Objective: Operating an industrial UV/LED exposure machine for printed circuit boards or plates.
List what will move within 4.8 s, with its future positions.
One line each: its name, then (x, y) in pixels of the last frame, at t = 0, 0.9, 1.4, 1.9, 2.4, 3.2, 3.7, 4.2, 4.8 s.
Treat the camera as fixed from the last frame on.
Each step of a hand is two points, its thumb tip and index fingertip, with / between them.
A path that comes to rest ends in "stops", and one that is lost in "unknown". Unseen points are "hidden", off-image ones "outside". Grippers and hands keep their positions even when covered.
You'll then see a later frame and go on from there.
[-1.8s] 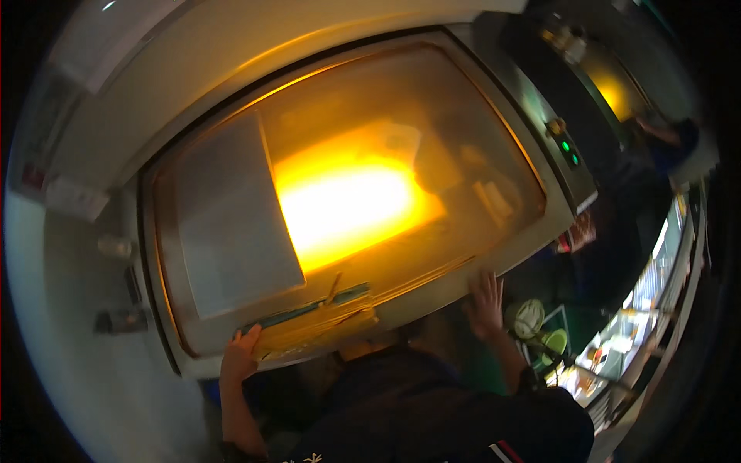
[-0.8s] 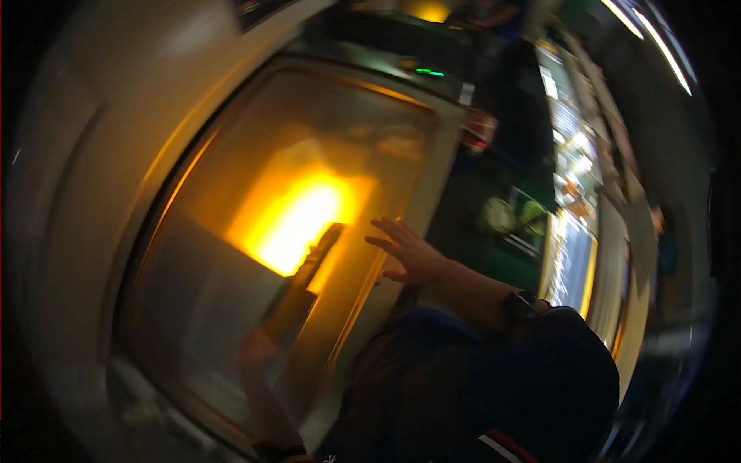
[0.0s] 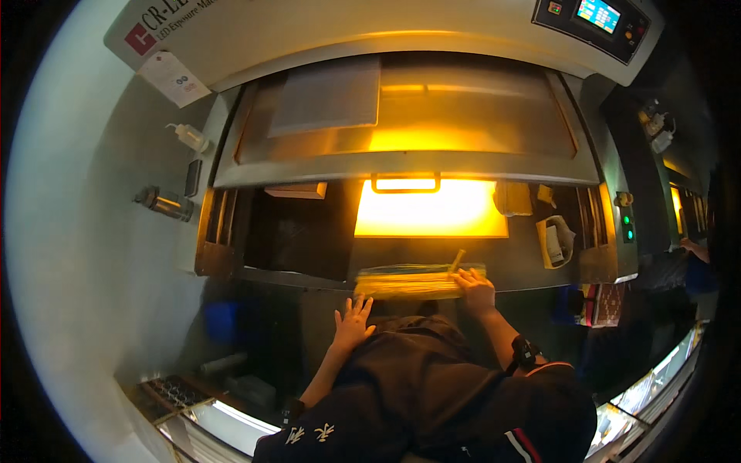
yellow taped squeegee: (411, 281) (439, 260) hidden hidden hidden hidden hidden hidden hidden
grey circuit board panel: hidden (331, 141) (331, 141) (331, 141) (336, 167) (345, 206) (335, 239) outside outside
exposure drawer with hinged transparent lid: hidden (401, 143) (367, 178) (318, 179) (285, 164) (312, 118) (520, 101) stops
left hand: (373, 328)/(368, 299) (347, 346)/(346, 329) (293, 324)/(298, 303) (208, 276)/(207, 231) (152, 247)/(171, 201) (139, 216)/(155, 162) (307, 269)/(310, 242) (349, 257)/(361, 246) (345, 371)/(362, 365)
right hand: (465, 287)/(456, 274) (420, 265)/(420, 242) (387, 309)/(409, 305) (368, 285)/(392, 274) (369, 261)/(377, 237) (395, 236)/(419, 237) (364, 322)/(366, 321) (304, 436)/(313, 431) (337, 450)/(342, 448)

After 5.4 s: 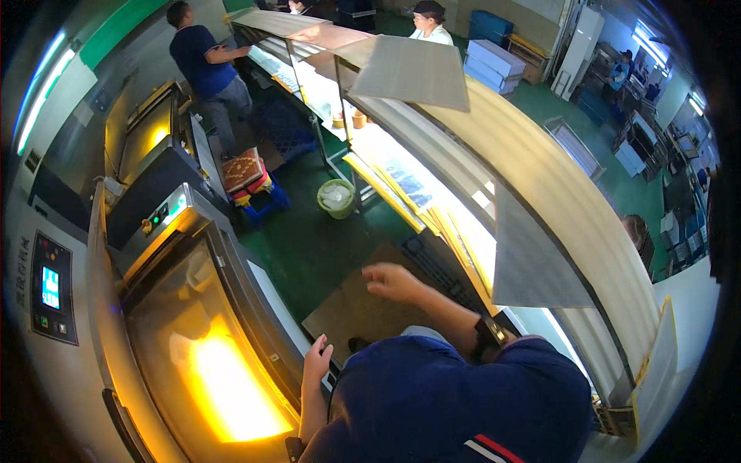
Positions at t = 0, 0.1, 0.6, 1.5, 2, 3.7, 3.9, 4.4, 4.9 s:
grey circuit board panel: (413, 73) (413, 73) (390, 69) (174, 256) (205, 377) (197, 387) stops
exposure drawer with hinged transparent lid: (122, 365) (122, 365) (122, 365) (122, 365) (122, 365) (235, 424) (225, 415) stops
left hand: (330, 347)/(322, 337) (312, 344)/(305, 333) (296, 372)/(293, 367) (271, 352)/(263, 352) (264, 426)/(259, 426) (340, 401)/(330, 388) (300, 414)/(311, 421) (281, 375)/(271, 386) (281, 377)/(270, 389)
right hand: (372, 285)/(368, 269) (353, 221)/(352, 197) (418, 103)/(412, 89) (227, 209)/(220, 212) (239, 358)/(231, 364) (225, 341)/(212, 343) (222, 341)/(208, 343) (249, 317)/(262, 322) (299, 307)/(292, 311)

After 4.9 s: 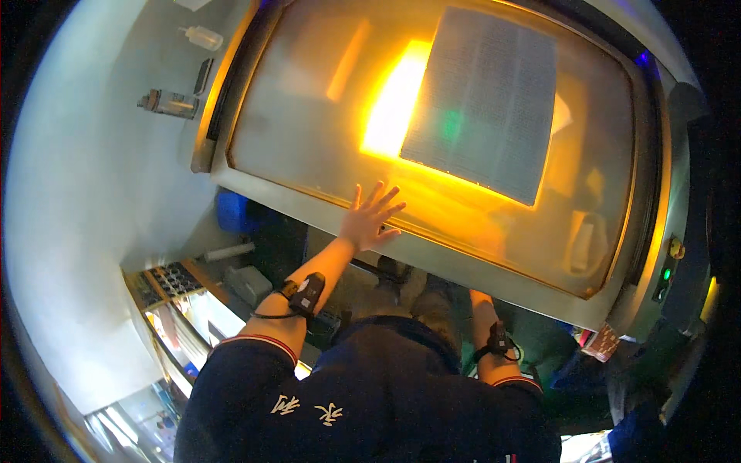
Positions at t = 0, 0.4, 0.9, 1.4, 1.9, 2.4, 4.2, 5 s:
yellow taped squeegee: hidden (464, 268) (513, 383) (483, 269) (474, 155) (483, 15) (527, 25) (461, 228)
left hand: (399, 233)/(402, 202) (404, 224)/(405, 195) (411, 221)/(411, 193) (428, 262)/(448, 219) (409, 145)/(438, 127) (428, 13)/(446, 3) (475, 16)/(496, 4) (394, 224)/(427, 202)
right hand: (461, 272)/(467, 260) (468, 282)/(474, 272) (462, 402)/(471, 398) (538, 304)/(535, 280) (521, 184)/(520, 160) (533, 39)/(514, 15) (574, 51)/(560, 26) (505, 257)/(500, 231)

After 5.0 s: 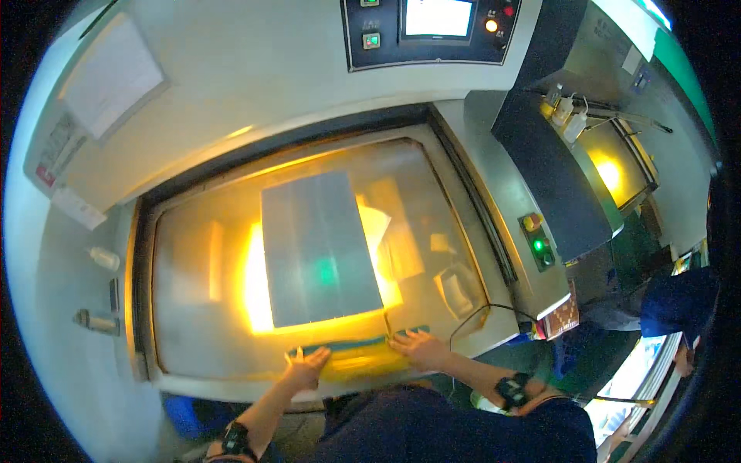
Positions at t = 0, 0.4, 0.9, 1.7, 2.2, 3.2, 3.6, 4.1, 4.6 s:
yellow taped squeegee: (361, 357) (369, 344) (374, 337) (343, 299) (377, 214) (360, 348) (348, 356) (325, 380) (325, 380)
exposure drawer with hinged transparent lid: hidden hidden hidden hidden hidden (180, 264) (180, 264) (248, 320) (271, 345)
left hand: (315, 380)/(329, 353) (328, 379)/(336, 351) (342, 371)/(345, 343) (295, 319)/(305, 296) (345, 241)/(346, 227) (327, 366)/(334, 346) (319, 376)/(316, 351) (296, 371)/(308, 374) (251, 422)/(270, 432)
right hand: (405, 354)/(389, 341) (502, 280)/(523, 255) (517, 260)/(536, 243) (458, 334)/(472, 315) (462, 333)/(475, 313) (438, 360)/(441, 352) (332, 344)/(328, 323) (346, 389)/(341, 373) (369, 439)/(360, 429)

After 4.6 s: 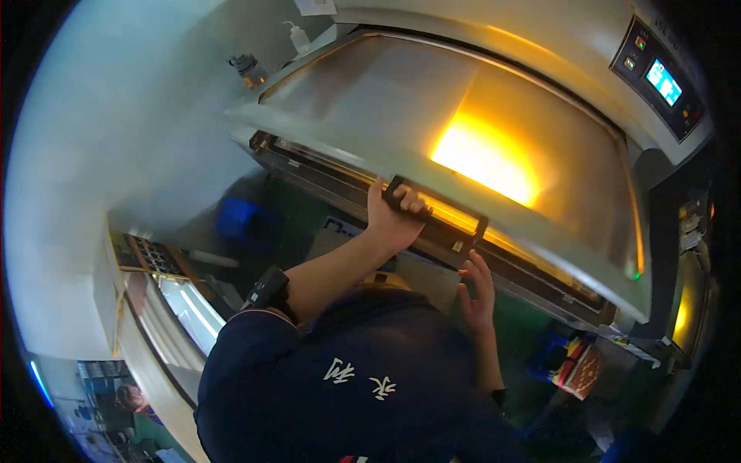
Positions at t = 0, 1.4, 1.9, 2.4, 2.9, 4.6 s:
grey circuit board panel: (399, 104) (388, 96) (372, 132) (269, 358) (220, 376) (228, 400)
exposure drawer with hinged transparent lid: (463, 133) (548, 56) stops
left hand: (384, 178)/(398, 195) (336, 159)/(335, 130) (322, 134)/(326, 137) (344, 259)/(350, 261) (325, 278)/(334, 278) (413, 217)/(414, 225)
right hand: (459, 282)/(468, 260) (443, 169)/(457, 188) (388, 222)/(388, 235) (237, 335)/(245, 333) (256, 340)/(265, 339) (277, 180)/(275, 180)

